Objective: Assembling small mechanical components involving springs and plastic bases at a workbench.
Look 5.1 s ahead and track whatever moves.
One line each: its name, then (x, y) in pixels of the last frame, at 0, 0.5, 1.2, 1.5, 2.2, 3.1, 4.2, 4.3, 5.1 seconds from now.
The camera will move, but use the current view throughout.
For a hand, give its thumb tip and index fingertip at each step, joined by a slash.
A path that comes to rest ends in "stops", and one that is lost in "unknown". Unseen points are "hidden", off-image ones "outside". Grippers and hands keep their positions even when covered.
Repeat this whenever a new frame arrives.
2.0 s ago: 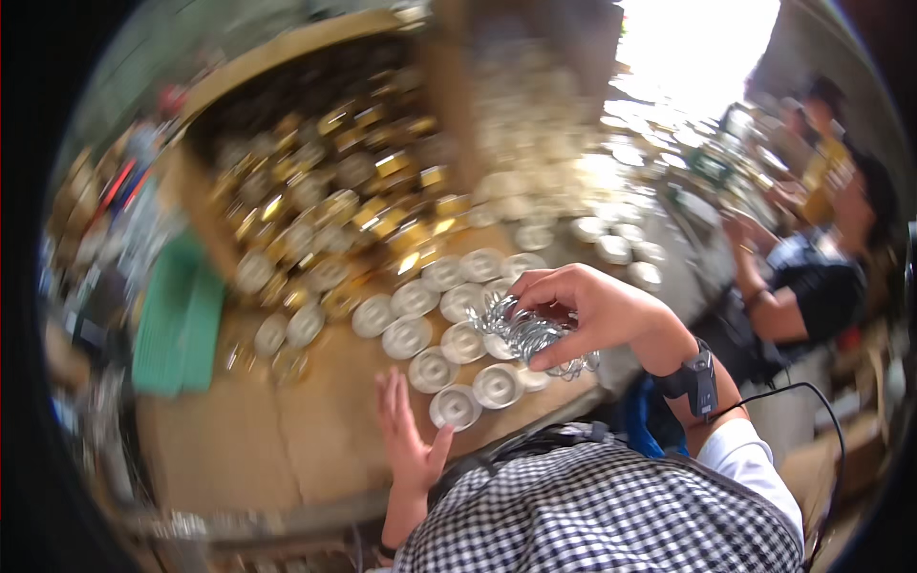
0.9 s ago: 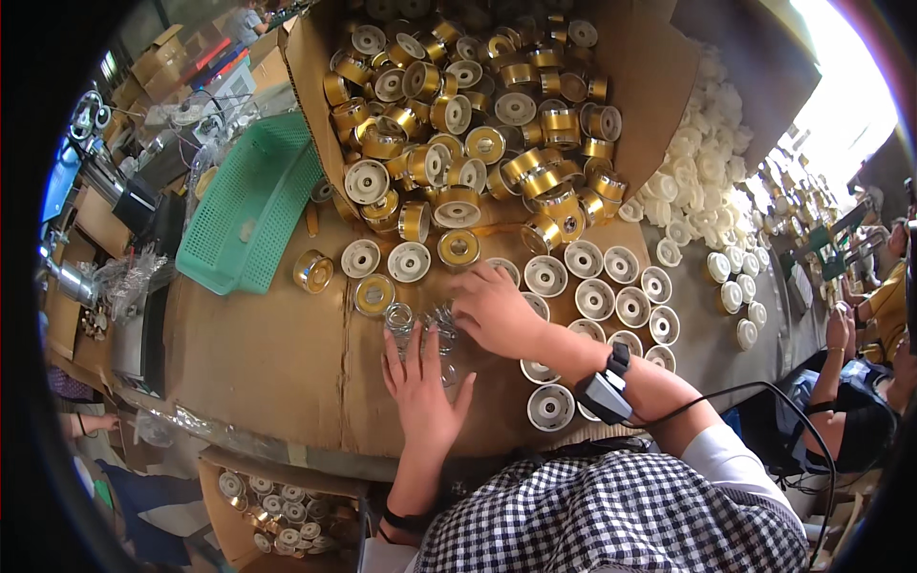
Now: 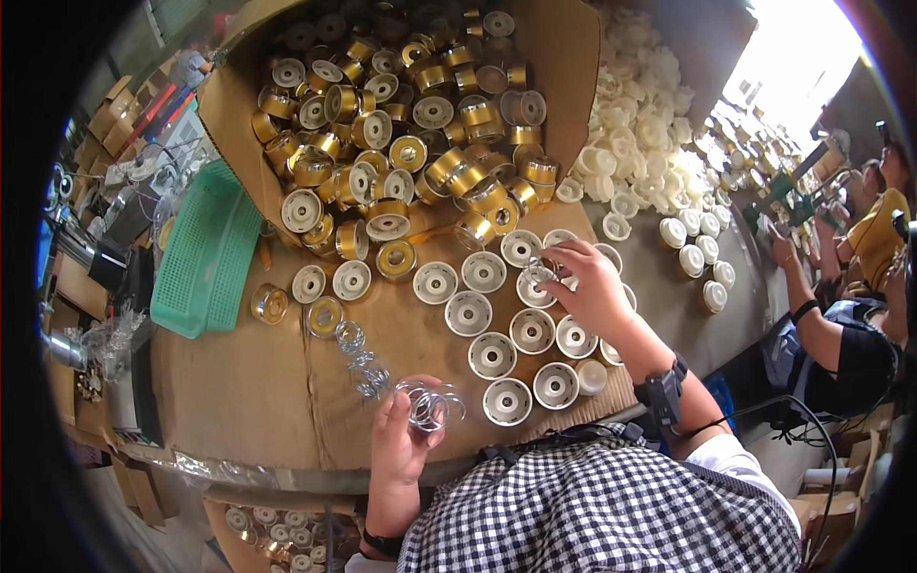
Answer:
bunch of metal springs: (427, 405) (460, 379) (444, 402) (442, 383) (467, 369) (378, 376) (439, 378) (442, 374) (434, 368)
left hand: (400, 389)/(433, 384) (453, 368)/(457, 357) (406, 363)/(450, 380) (391, 361)/(432, 365) (484, 377)/(467, 350) (400, 393)/(383, 362) (449, 389)/(437, 361) (451, 384)/(427, 352) (411, 379)/(432, 371)
right hand: (544, 286)/(542, 253) (485, 405)/(472, 349) (491, 327)/(476, 292) (473, 334)/(461, 301) (530, 347)/(521, 320) (496, 372)/(491, 343) (486, 285)/(484, 256) (486, 289)/(485, 261) (556, 288)/(546, 253)

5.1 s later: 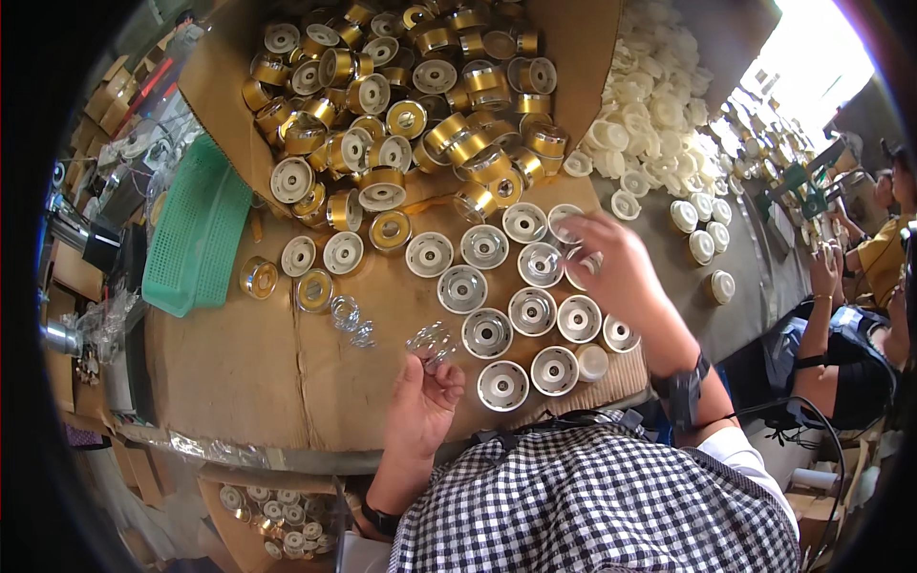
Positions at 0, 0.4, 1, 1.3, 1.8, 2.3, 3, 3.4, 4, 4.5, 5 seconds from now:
bunch of metal springs: (430, 345) (445, 335) (468, 351) (441, 345) (421, 256) (426, 249) hidden hidden (354, 309) (487, 324) (510, 373)
left hand: (405, 356)/(428, 349) (438, 356)/(450, 343) (447, 350)/(460, 344) (412, 339)/(434, 351) (434, 251)/(417, 255) (424, 256)/(416, 233) (423, 240)/(407, 251) (425, 244)/(403, 243) (370, 313)/(335, 292) (464, 348)/(456, 302) (518, 386)/(510, 351)
right hand: (564, 267)/(556, 229) (575, 234)/(569, 207) (481, 367)/(469, 324) (502, 355)/(482, 313) (526, 239)/(527, 204) (533, 238)/(536, 202) (545, 272)/(545, 246) (540, 288)/(541, 265) (507, 324)/(503, 303) (504, 339)/(511, 277) (538, 379)/(531, 336)

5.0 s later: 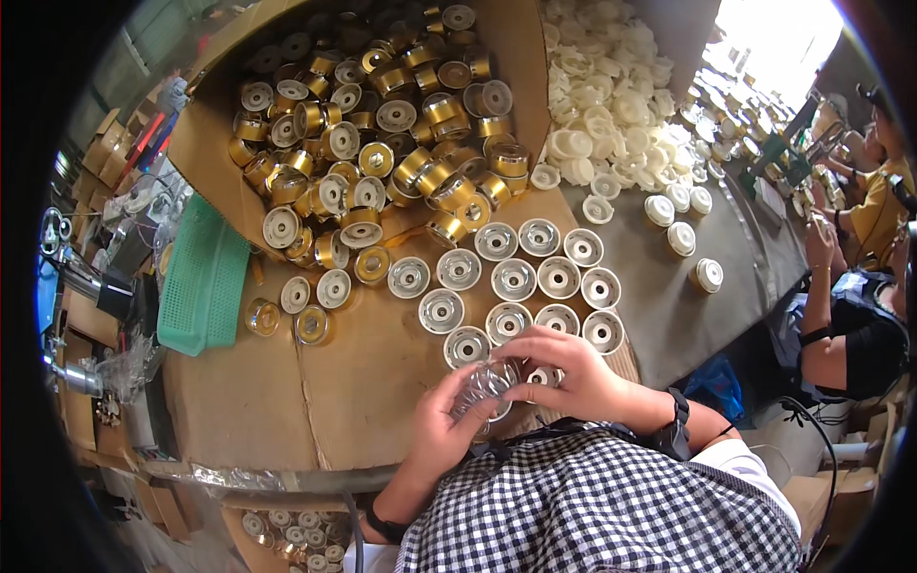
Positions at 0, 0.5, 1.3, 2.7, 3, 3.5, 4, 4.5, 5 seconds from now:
bunch of metal springs: (484, 387) (479, 391) hidden (504, 387) (465, 351) (477, 398) (485, 386) hidden hidden
left hand: (495, 399)/(486, 367) (502, 399)/(487, 369) (560, 352)/(555, 277) (470, 342)/(514, 390) (474, 363)/(462, 337) (486, 411)/(469, 377) (424, 349)/(475, 330) (433, 364)/(448, 350) (508, 389)/(503, 370)
right hand: (508, 390)/(497, 351) (568, 296)/(556, 266) (584, 336)/(586, 314) (580, 413)/(552, 393) (601, 268)/(604, 231) (582, 263)/(580, 234) (526, 427)/(505, 388) (561, 380)/(549, 360) (592, 379)/(584, 355)

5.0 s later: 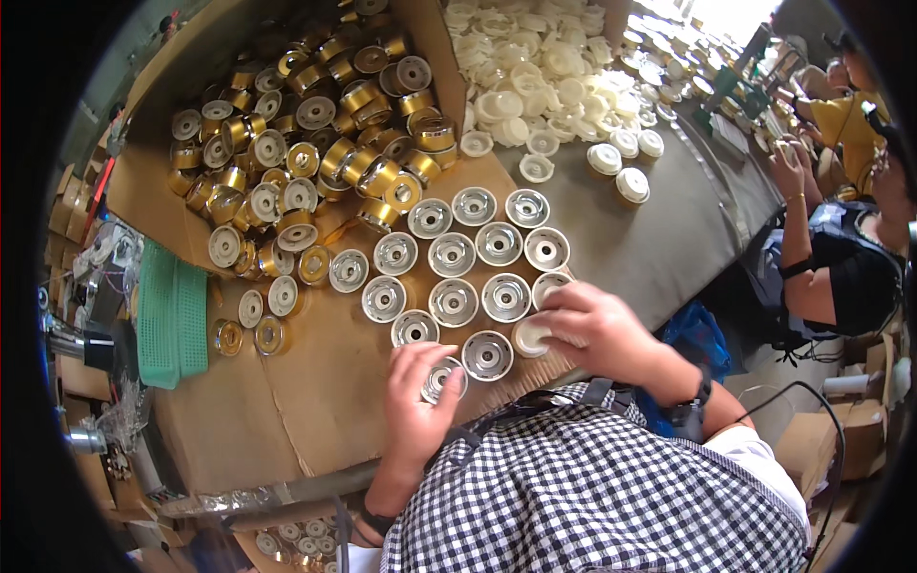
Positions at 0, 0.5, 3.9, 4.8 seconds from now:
bunch of metal springs: hidden hidden (637, 310) (484, 342)
left hand: (459, 371)/(451, 352) (542, 371)/(543, 335) outside (510, 361)/(478, 311)
right hand: (549, 348)/(534, 324) (648, 384)/(650, 379) (644, 338)/(659, 313) (508, 332)/(499, 330)

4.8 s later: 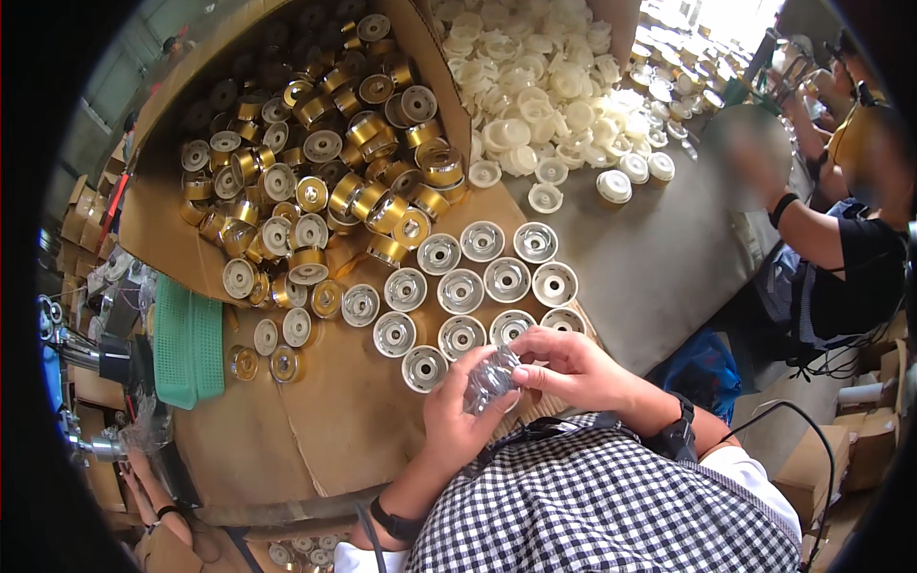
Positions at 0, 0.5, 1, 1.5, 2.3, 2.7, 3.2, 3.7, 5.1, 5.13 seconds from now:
bunch of metal springs: (491, 378) (480, 374) (480, 382) (476, 366) (608, 288) (603, 303) (547, 343) (538, 405) (291, 372) (295, 374)
gold and white round base: (297, 327) (297, 327) (297, 327) (297, 327) (297, 327) (297, 327) (297, 327) (297, 327) (314, 336) (316, 337)
left hand: (517, 396)/(486, 348) (496, 383)/(471, 343) (449, 357)/(471, 354) (469, 369)/(442, 338) (562, 350)/(563, 311) (577, 345)/(564, 277) (558, 368)/(543, 332) (537, 419)/(539, 408) (295, 379)/(292, 372) (299, 380)/(294, 372)
right hand: (514, 370)/(506, 366) (507, 376)/(499, 348) (505, 399)/(492, 357) (501, 378)/(488, 336) (610, 310)/(618, 272) (611, 321)/(608, 283) (571, 361)/(565, 319) (562, 313)/(564, 274) (336, 344)/(319, 338) (338, 346)/(321, 340)

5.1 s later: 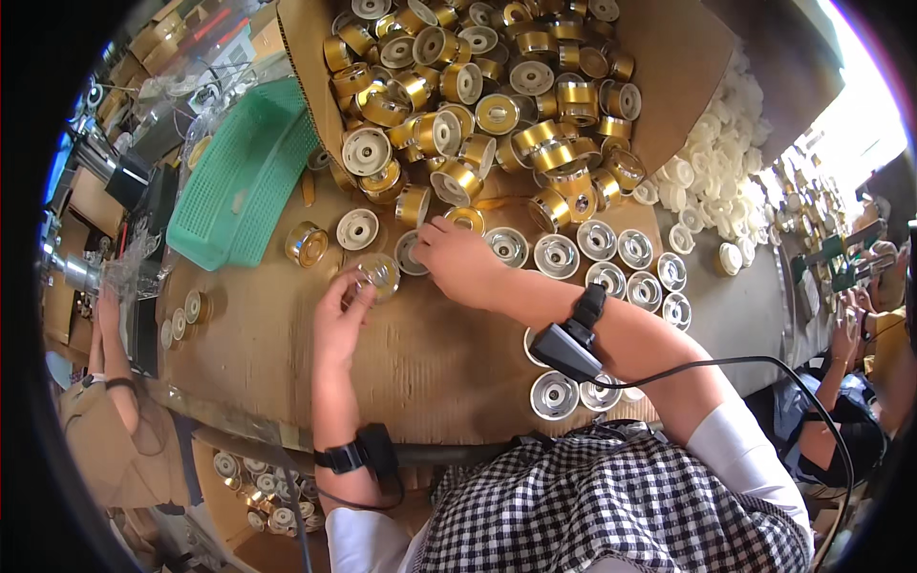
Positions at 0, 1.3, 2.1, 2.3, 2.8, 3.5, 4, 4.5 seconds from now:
bunch of metal springs: (368, 279) (438, 367) (385, 360) (412, 335) (459, 305) hidden hidden hidden
gold and white round base: (413, 252) (449, 355) (440, 355) stops
gold and white round base: (413, 205) (413, 205) (439, 263) (454, 289) (457, 304) (521, 290) stops
white plastic cap: (681, 239) (681, 239) (681, 239) (681, 239) (681, 239) (699, 285) (699, 285) (659, 274)
left hand: (372, 289)/(365, 276) (444, 379)/(428, 365) (395, 370)/(381, 339) (421, 337)/(405, 313) (468, 314)/(463, 289) (521, 303)/(506, 257) (540, 294)/(524, 250) (642, 243)/(646, 218)
right hand: (437, 272)/(422, 257) (485, 371)/(461, 330) (436, 336)/(433, 298) (456, 335)/(463, 312) (605, 320)/(603, 304) (700, 279)/(706, 268) (690, 297)/(712, 262) (677, 245)/(680, 224)

